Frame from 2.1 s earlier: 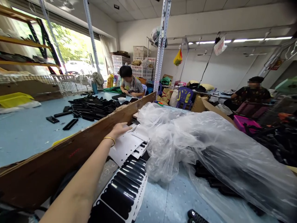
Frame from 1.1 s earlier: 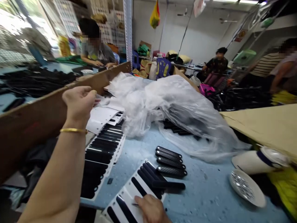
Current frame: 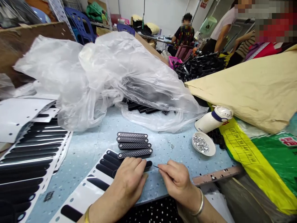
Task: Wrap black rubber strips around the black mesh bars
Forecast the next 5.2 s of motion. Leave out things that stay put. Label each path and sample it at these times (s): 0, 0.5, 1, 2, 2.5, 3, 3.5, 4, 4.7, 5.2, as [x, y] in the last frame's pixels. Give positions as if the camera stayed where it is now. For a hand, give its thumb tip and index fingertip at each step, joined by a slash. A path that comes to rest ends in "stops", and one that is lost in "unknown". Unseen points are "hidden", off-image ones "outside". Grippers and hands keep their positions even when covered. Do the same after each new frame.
thin black pick tool: [156, 167] [155, 169] [155, 168] [166, 159] [182, 152] stops
left hand: [144, 171]/[149, 163] [146, 166]/[150, 163] [145, 168]/[150, 164] [148, 166]/[151, 164] [148, 165]/[150, 165] [127, 171]/[133, 172] [128, 170]/[131, 172] [128, 170]/[131, 171] [129, 171]/[132, 171] [131, 171]/[135, 173]
right hand: [162, 170]/[156, 171] [161, 169]/[155, 174] [162, 168]/[161, 179] [171, 162]/[164, 160] [160, 161]/[159, 168] [150, 162]/[153, 169] [151, 163]/[156, 172] [154, 164]/[159, 172] [153, 164]/[158, 170] [154, 157]/[155, 162]

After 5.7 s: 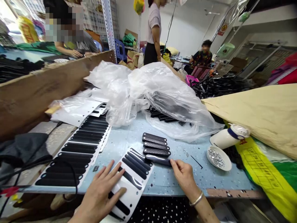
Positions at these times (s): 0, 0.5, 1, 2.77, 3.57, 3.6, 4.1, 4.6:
white backing sheet with black strips: [126, 184] [118, 178] [120, 208] [136, 163] [136, 148] stops
black rubber strip: hidden hidden [126, 196] [164, 155] [166, 151] [166, 151] [165, 148] [166, 150]
left hand: [121, 189]/[124, 170] [113, 174]/[115, 167] [110, 215]/[113, 218] [138, 165]/[140, 158] [144, 148]/[146, 134] [144, 148]/[146, 131] [146, 147]/[150, 134] [151, 164]/[159, 161]
right hand: [171, 159]/[174, 171] [123, 209]/[121, 193] [147, 187]/[139, 193] [173, 160]/[171, 156] [172, 153]/[168, 149] [172, 153]/[168, 149] [167, 149]/[164, 147] [166, 152]/[165, 148]

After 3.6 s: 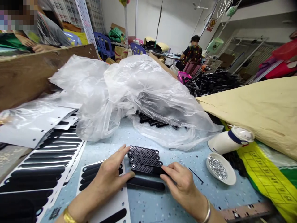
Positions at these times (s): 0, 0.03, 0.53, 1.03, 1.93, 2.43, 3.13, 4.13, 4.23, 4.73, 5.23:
black rubber-covered bar: [146, 185] [146, 185] [142, 184] [150, 193] [150, 197] stops
black mesh bar: [146, 169] [146, 169] [147, 165] [145, 165] [145, 172] [142, 173] stops
black rubber strip: [159, 171] [158, 171] [158, 165] [158, 167] [147, 173] [138, 172] [138, 172] [140, 172] stops
left hand: [129, 169]/[131, 150] [129, 169]/[132, 146] [133, 167]/[137, 148] [139, 194]/[150, 189] [129, 176]/[135, 168] [128, 177]/[135, 172] [129, 177]/[135, 172] [130, 176]/[134, 172] [130, 176]/[134, 172] [129, 175]/[134, 170] [128, 178]/[137, 172]
right hand: [166, 174]/[161, 168] [166, 174]/[161, 168] [160, 168]/[156, 164] [159, 170]/[158, 164] [152, 175]/[148, 173] [142, 175]/[139, 175] [142, 177]/[142, 176] [146, 174]/[142, 173] [146, 174]/[142, 175] [145, 173]/[142, 175] [147, 173]/[144, 173]

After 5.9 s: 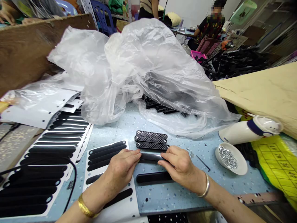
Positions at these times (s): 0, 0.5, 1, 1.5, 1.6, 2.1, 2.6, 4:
white backing sheet with black strips: [110, 182] [110, 182] [110, 182] [110, 182] [110, 182] [110, 182] [110, 182] outside
black mesh bar: [151, 158] [152, 159] [152, 158] [154, 158] [154, 158] [154, 159] [155, 158] [154, 169]
black rubber strip: [151, 157] [152, 157] [152, 157] [154, 157] [154, 156] [154, 157] [155, 157] [154, 168]
left hand: [137, 159]/[144, 156] [137, 159]/[144, 156] [138, 159]/[144, 156] [138, 159]/[145, 155] [138, 159]/[145, 156] [137, 158]/[144, 155] [137, 159]/[143, 156] outside/[96, 209]
right hand: [161, 160]/[161, 163] [165, 161]/[162, 156] [167, 160]/[163, 156] [171, 158]/[167, 158] [171, 157]/[168, 156] [170, 157]/[169, 155] [170, 158]/[169, 155] [140, 203]/[132, 207]

